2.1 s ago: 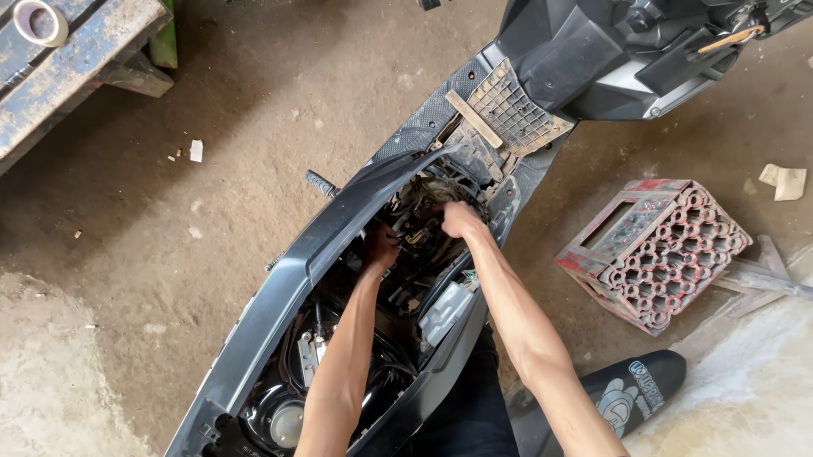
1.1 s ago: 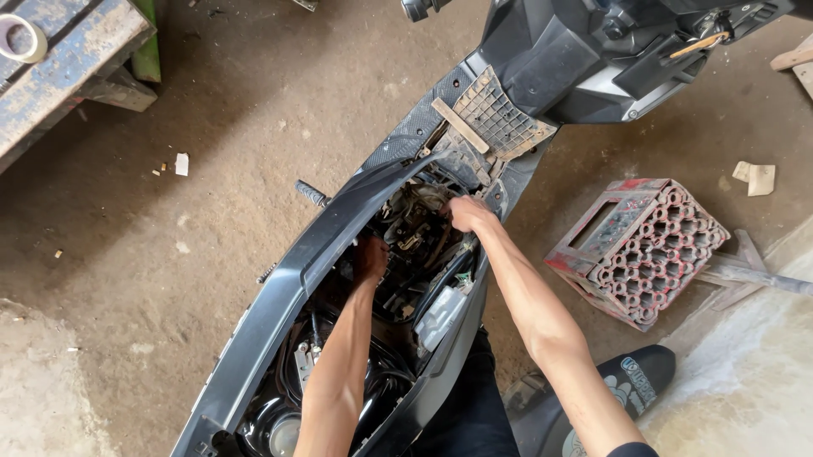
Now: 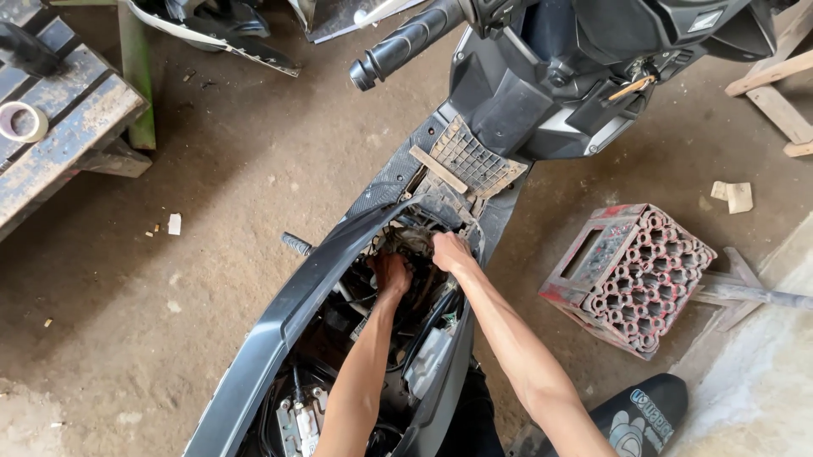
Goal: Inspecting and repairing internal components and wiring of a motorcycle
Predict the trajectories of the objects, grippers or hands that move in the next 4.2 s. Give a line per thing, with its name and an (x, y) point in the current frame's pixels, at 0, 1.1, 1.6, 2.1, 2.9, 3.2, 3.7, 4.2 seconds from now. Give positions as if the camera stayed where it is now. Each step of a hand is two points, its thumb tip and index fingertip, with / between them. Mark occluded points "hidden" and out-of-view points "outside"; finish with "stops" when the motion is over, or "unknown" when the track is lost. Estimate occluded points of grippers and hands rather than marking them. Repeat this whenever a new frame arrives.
left hand: (409, 270)/(406, 267) (426, 265)/(429, 260) (426, 261)/(430, 255) (399, 266)/(395, 261) (411, 292)/(413, 258) (425, 291)/(424, 266) (419, 282)/(419, 268) (419, 276)/(417, 268)

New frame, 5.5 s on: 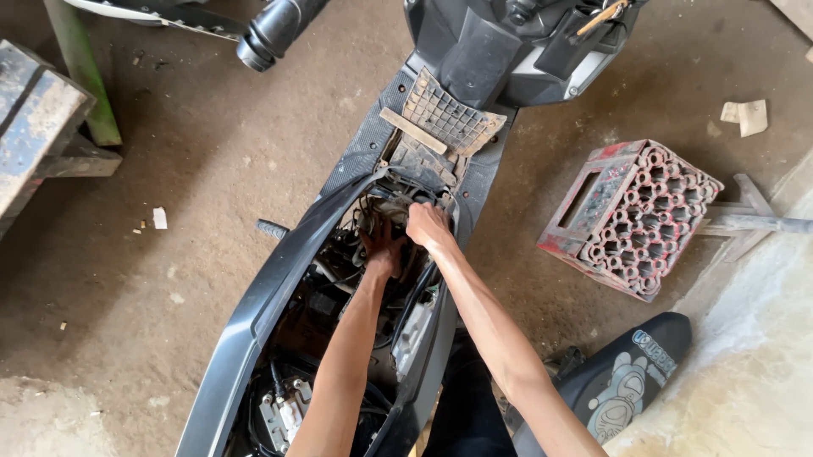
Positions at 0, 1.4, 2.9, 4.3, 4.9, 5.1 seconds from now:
left hand: (406, 245)/(405, 238) (404, 296)/(407, 279) (354, 327)/(359, 313) (380, 395)/(380, 366) outside outside
right hand: (410, 220)/(415, 222) (422, 254)/(423, 245) (401, 323)/(406, 320) (482, 359)/(490, 359) (557, 455)/outside outside

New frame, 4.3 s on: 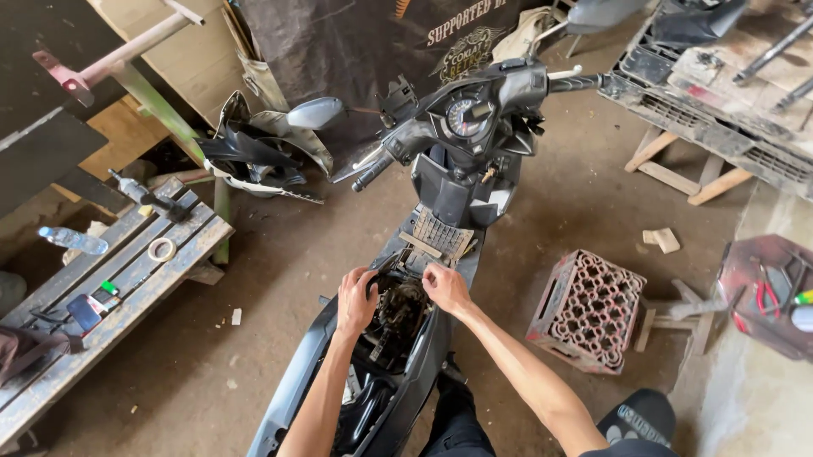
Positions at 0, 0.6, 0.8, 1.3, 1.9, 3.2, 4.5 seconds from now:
left hand: (375, 288)/(375, 274) (356, 322)/(358, 312) (330, 393)/(333, 384) outside outside outside outside
right hand: (423, 284)/(426, 283) (454, 316)/(459, 317) (448, 379)/(453, 383) outside outside outside outside

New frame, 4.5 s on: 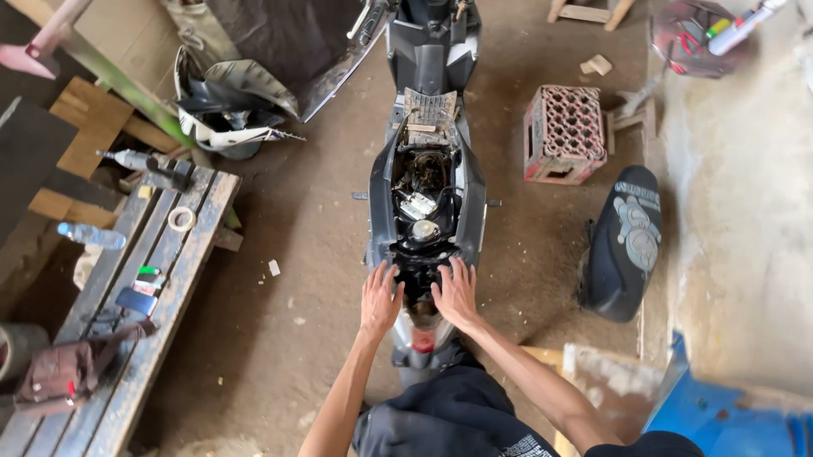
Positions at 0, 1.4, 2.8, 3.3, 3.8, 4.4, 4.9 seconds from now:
black scooter handlebar with speedometer: (426, 5) (426, 5) outside outside outside outside outside
left hand: (402, 285)/(395, 266) (263, 215)/(265, 201) (391, 0)/outside outside outside outside outside
right hand: (433, 285)/(439, 268) (357, 217)/(358, 221) outside outside outside (375, 8)/(378, 7) (386, 102)/(389, 103)

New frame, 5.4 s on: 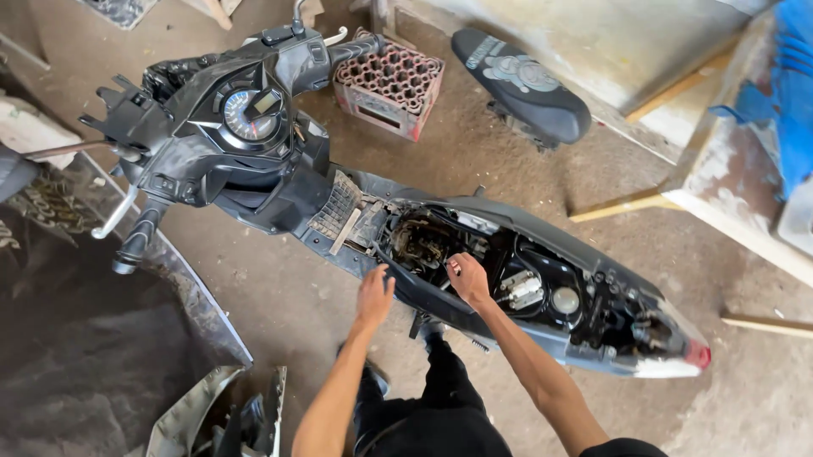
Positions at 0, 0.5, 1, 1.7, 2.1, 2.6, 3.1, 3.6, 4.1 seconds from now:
left hand: (392, 277)/(388, 266) (397, 248)/(395, 233) (415, 244)/(413, 237) (407, 249)/(409, 248) stops
right hand: (450, 268)/(450, 266) (438, 239)/(437, 237) (430, 244)/(430, 242) (421, 246)/(420, 240) (417, 242)/(418, 239) (415, 244)/(420, 242) (415, 244)/(421, 240) (417, 242)/(422, 238) (421, 234)/(421, 234)

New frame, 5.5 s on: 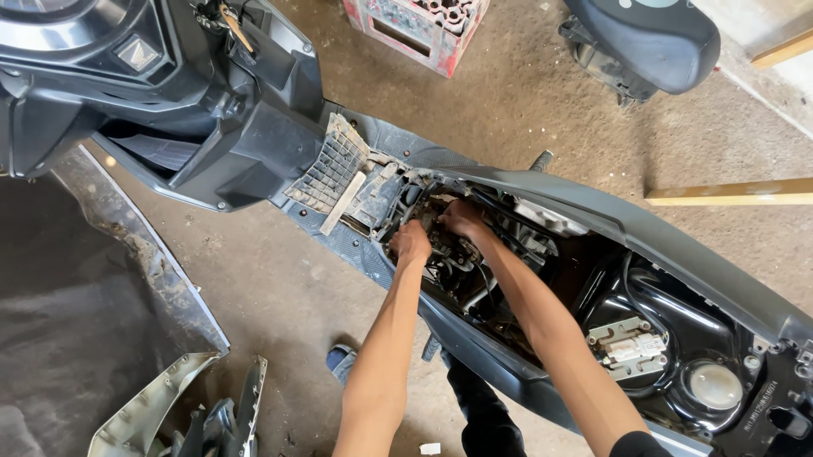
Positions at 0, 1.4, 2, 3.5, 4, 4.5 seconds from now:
right hand: (438, 218)/(441, 224) (436, 225)/(440, 216) (432, 216)/(439, 219) (429, 224)/(439, 227) (442, 239)/(442, 227) (470, 239)/(468, 237)

